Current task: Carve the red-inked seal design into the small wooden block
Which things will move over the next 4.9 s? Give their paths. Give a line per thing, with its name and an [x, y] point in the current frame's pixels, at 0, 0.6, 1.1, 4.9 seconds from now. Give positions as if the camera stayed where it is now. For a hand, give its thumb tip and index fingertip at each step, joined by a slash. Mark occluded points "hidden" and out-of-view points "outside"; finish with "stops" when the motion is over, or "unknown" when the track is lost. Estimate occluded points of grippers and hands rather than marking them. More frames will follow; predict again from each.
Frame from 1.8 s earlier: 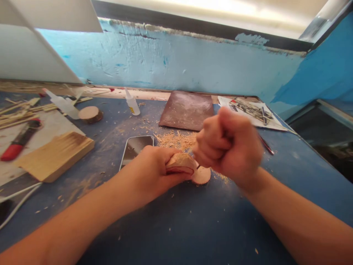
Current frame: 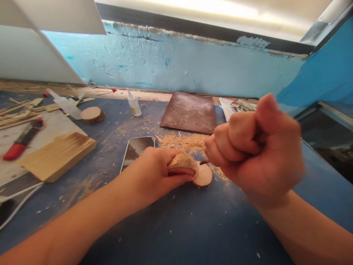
wood-handled carving chisel: [206, 161] [201, 166] [205, 162] [198, 170]
right hand: [241, 97]/[251, 154] [236, 86]/[252, 150] [233, 97]/[250, 156] [215, 112]/[225, 150]

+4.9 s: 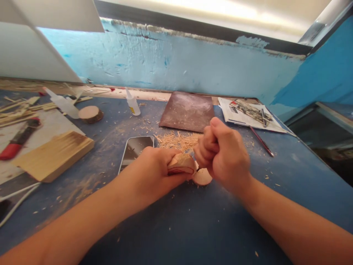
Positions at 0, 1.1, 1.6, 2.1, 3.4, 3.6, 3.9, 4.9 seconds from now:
small wooden block with red seal design: hidden [175, 156] [179, 158] [184, 167] [182, 163] [182, 162] [182, 159] [182, 164]
wood-handled carving chisel: [199, 169] [214, 156] [217, 163] [218, 170] [217, 151] [220, 145] [233, 125] [205, 158]
right hand: [216, 110]/[226, 149] [217, 130]/[211, 141] [210, 163]/[217, 165] [221, 170]/[236, 182] [212, 158]/[216, 160] [212, 149]/[208, 144] [223, 130]/[231, 123] [213, 135]/[208, 157]

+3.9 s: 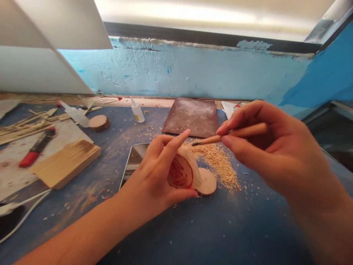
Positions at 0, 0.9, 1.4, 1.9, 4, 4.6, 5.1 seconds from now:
small wooden block with red seal design: [182, 169] [183, 173] [183, 175] stops
wood-handled carving chisel: [232, 135] [203, 170] [205, 170] hidden [203, 174] [205, 174] [213, 167]
left hand: [197, 189]/[192, 135] [195, 187]/[194, 173] [194, 188]/[193, 177] [194, 188]/[194, 179] [196, 187]/[191, 186] [194, 186]/[190, 184] [195, 188]/[188, 182]
right hand: [222, 140]/[229, 132] [211, 146]/[207, 168] [225, 133]/[234, 159] [210, 152]/[214, 182] [219, 114]/[224, 152] [214, 130]/[223, 161] [246, 103]/[253, 146]

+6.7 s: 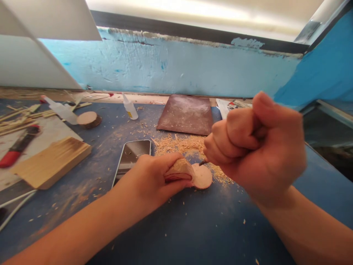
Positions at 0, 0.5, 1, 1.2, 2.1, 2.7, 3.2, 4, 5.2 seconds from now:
wood-handled carving chisel: [205, 162] [195, 169] [197, 166] [206, 157] [196, 166] [194, 165] [193, 168] [195, 166] [191, 171]
left hand: [191, 183]/[178, 181] [191, 182]/[184, 179] [190, 182]/[182, 181] [191, 181]/[173, 180] [190, 180]/[179, 177] [190, 180]/[184, 177] [190, 179]/[183, 176] [191, 180]/[183, 177] [190, 181]/[181, 180]
right hand: [241, 92]/[255, 147] [213, 108]/[230, 160] [208, 119]/[221, 167] [231, 99]/[257, 149] [242, 74]/[232, 134] [231, 88]/[227, 144] [224, 101]/[223, 149] [228, 87]/[230, 143] [230, 90]/[228, 142]

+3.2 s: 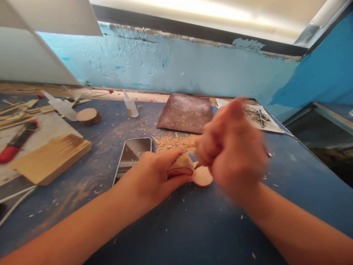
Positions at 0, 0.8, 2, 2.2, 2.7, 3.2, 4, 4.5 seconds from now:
small wooden block with red seal design: [180, 166] [181, 168] [180, 169] [180, 167] [180, 168] [181, 168] [177, 161] [173, 160]
wood-handled carving chisel: [197, 165] [199, 163] [195, 168] [195, 168] [194, 167] [200, 166] [210, 149] [207, 153]
left hand: [190, 177]/[184, 175] [192, 178]/[184, 175] [191, 179]/[182, 178] [191, 178]/[184, 178] [191, 179]/[185, 175] [192, 179]/[186, 177] [188, 170]/[179, 144] [182, 172]/[174, 143]
right hand: [229, 102]/[226, 148] [232, 89]/[232, 141] [233, 93]/[230, 141] [209, 115]/[212, 147] [222, 104]/[219, 145] [231, 107]/[222, 143] [211, 125]/[212, 135] [201, 156]/[206, 159]

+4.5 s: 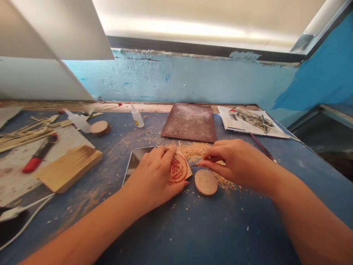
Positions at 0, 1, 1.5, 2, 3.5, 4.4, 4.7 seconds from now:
small wooden block with red seal design: [177, 168] [185, 179] [188, 178] [188, 177] [194, 183] [197, 186] [197, 184]
wood-handled carving chisel: [208, 160] [216, 195] [208, 197] hidden hidden hidden hidden
left hand: [186, 179]/[177, 150] [199, 192]/[187, 155] [198, 190]/[192, 157] [198, 189]/[190, 158] [205, 198]/[196, 161] [207, 203]/[200, 164] [208, 202]/[198, 164]
right hand: [203, 164]/[208, 166] [231, 208]/[209, 188] [213, 227]/[202, 194] unknown

